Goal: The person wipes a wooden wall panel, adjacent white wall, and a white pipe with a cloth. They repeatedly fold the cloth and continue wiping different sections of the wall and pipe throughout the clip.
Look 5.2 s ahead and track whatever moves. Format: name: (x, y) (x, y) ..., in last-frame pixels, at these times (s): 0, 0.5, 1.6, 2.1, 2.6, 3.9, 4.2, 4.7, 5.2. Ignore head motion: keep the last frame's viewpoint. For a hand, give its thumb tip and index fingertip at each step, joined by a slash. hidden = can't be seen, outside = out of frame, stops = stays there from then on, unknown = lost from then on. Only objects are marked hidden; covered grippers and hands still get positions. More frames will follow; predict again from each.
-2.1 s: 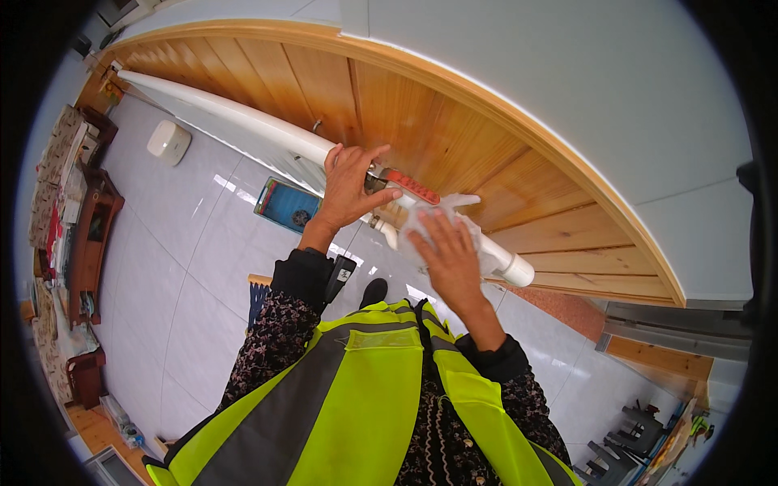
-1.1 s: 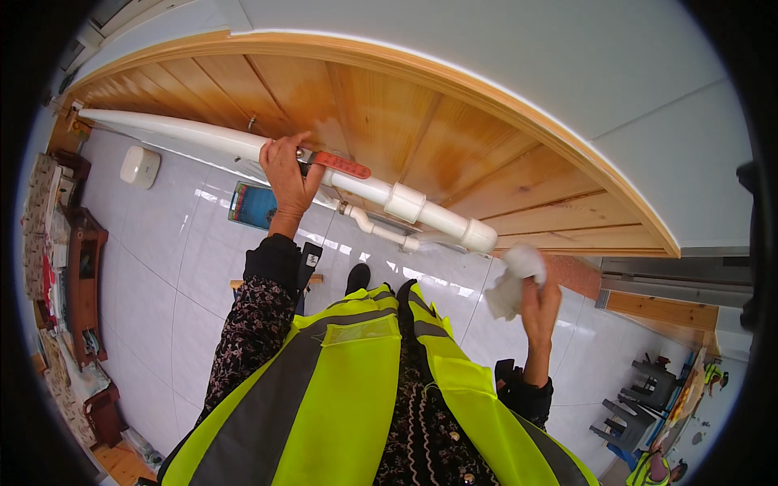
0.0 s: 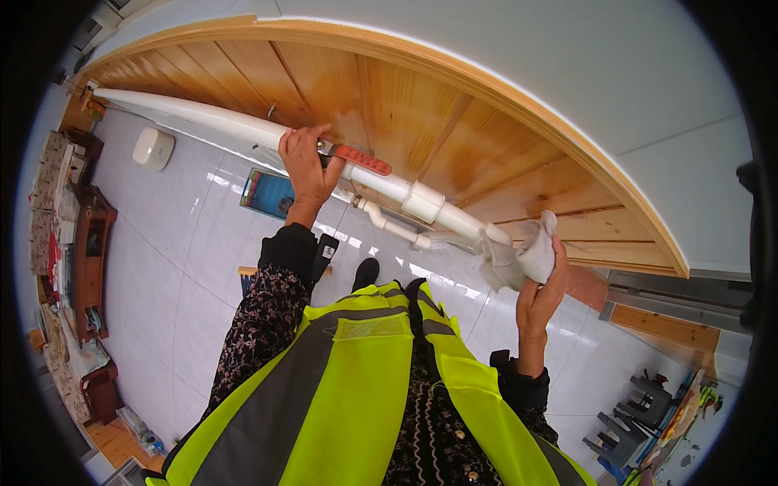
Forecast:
light gray cleaning cloth: (520, 254) (434, 206) (441, 199) (418, 190) (422, 192) (453, 286) (530, 274) (467, 232) (475, 224)
right hand: (526, 272)/(542, 235) (453, 214)/(453, 177) (440, 207)/(454, 181) (427, 189)/(428, 166) (408, 181)/(402, 166) (461, 279)/(459, 262) (549, 276)/(551, 253) (464, 252)/(482, 210) (460, 222)/(469, 197)

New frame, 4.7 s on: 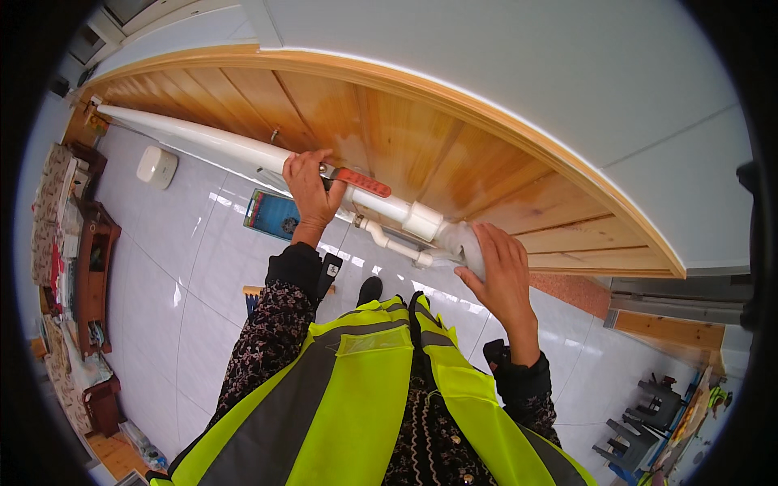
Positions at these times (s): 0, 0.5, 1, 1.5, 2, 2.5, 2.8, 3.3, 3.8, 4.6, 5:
light gray cleaning cloth: (464, 248) (473, 240) (464, 241) (465, 247) (461, 240) (457, 239) (440, 229) (447, 224) (430, 265) (269, 254) (286, 181)
left hand: (342, 174)/(328, 152) (341, 173)/(328, 150) (343, 174)/(328, 152) (343, 173)/(329, 150) (345, 175)/(326, 145) (338, 242)/(331, 214) (334, 262)/(330, 241) (368, 260)/(370, 245) (412, 257)/(404, 227) (249, 210)/(258, 205) (262, 148)/(267, 143)
right hand: (462, 268)/(478, 226) (457, 239)/(466, 215) (464, 266)/(460, 236) (453, 257)/(454, 212) (455, 250)/(452, 226) (447, 234)/(464, 204) (427, 232)/(447, 195) (465, 209)/(450, 192) (476, 226)/(417, 206) (459, 226)/(459, 218) (457, 228)/(459, 221)

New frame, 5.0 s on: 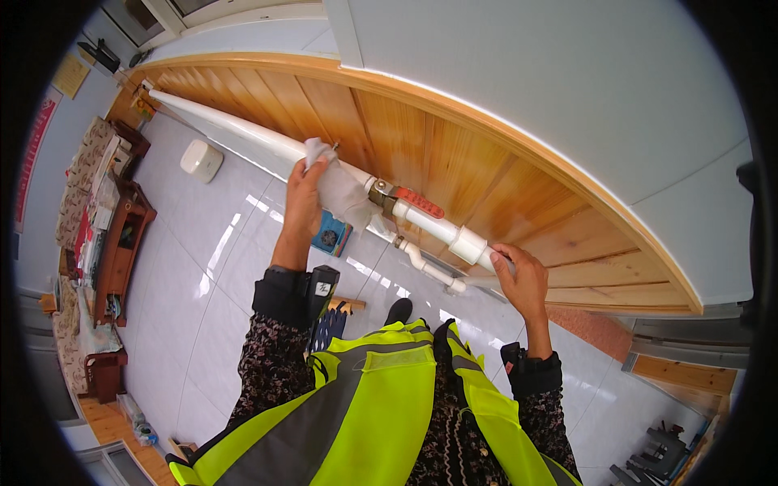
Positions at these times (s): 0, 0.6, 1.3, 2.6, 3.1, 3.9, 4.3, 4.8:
light gray cleaning cloth: (343, 192) (347, 168) (355, 168) (299, 218) (329, 179) (355, 219) (380, 239) (350, 206)
left hand: (324, 158)/(327, 153) (349, 169)/(341, 159) (361, 177)/(359, 166) (314, 191)/(313, 189) (357, 163)/(318, 169) (313, 203)/(331, 186) (348, 215)/(365, 207) (338, 191)/(348, 186)

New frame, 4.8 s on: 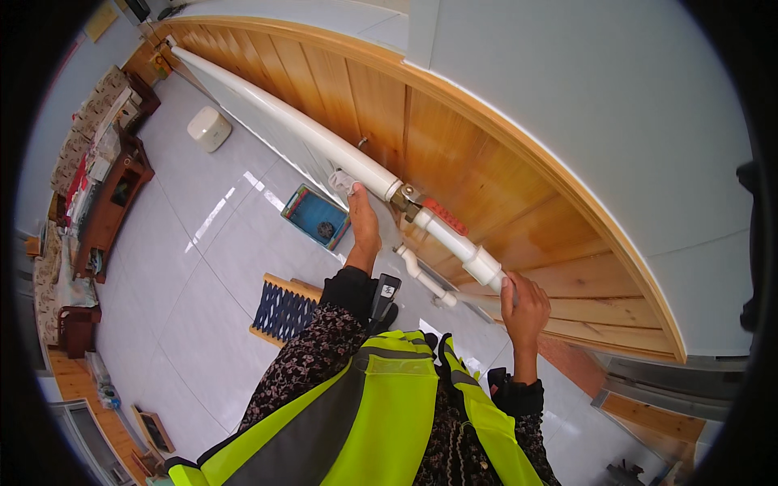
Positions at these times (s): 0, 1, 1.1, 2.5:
light gray cleaning cloth: (362, 204) (380, 212) (384, 217) (455, 282)
left hand: (354, 186)/(364, 183) (394, 216)/(383, 198) (396, 221)/(389, 206) (439, 281)/(440, 269)

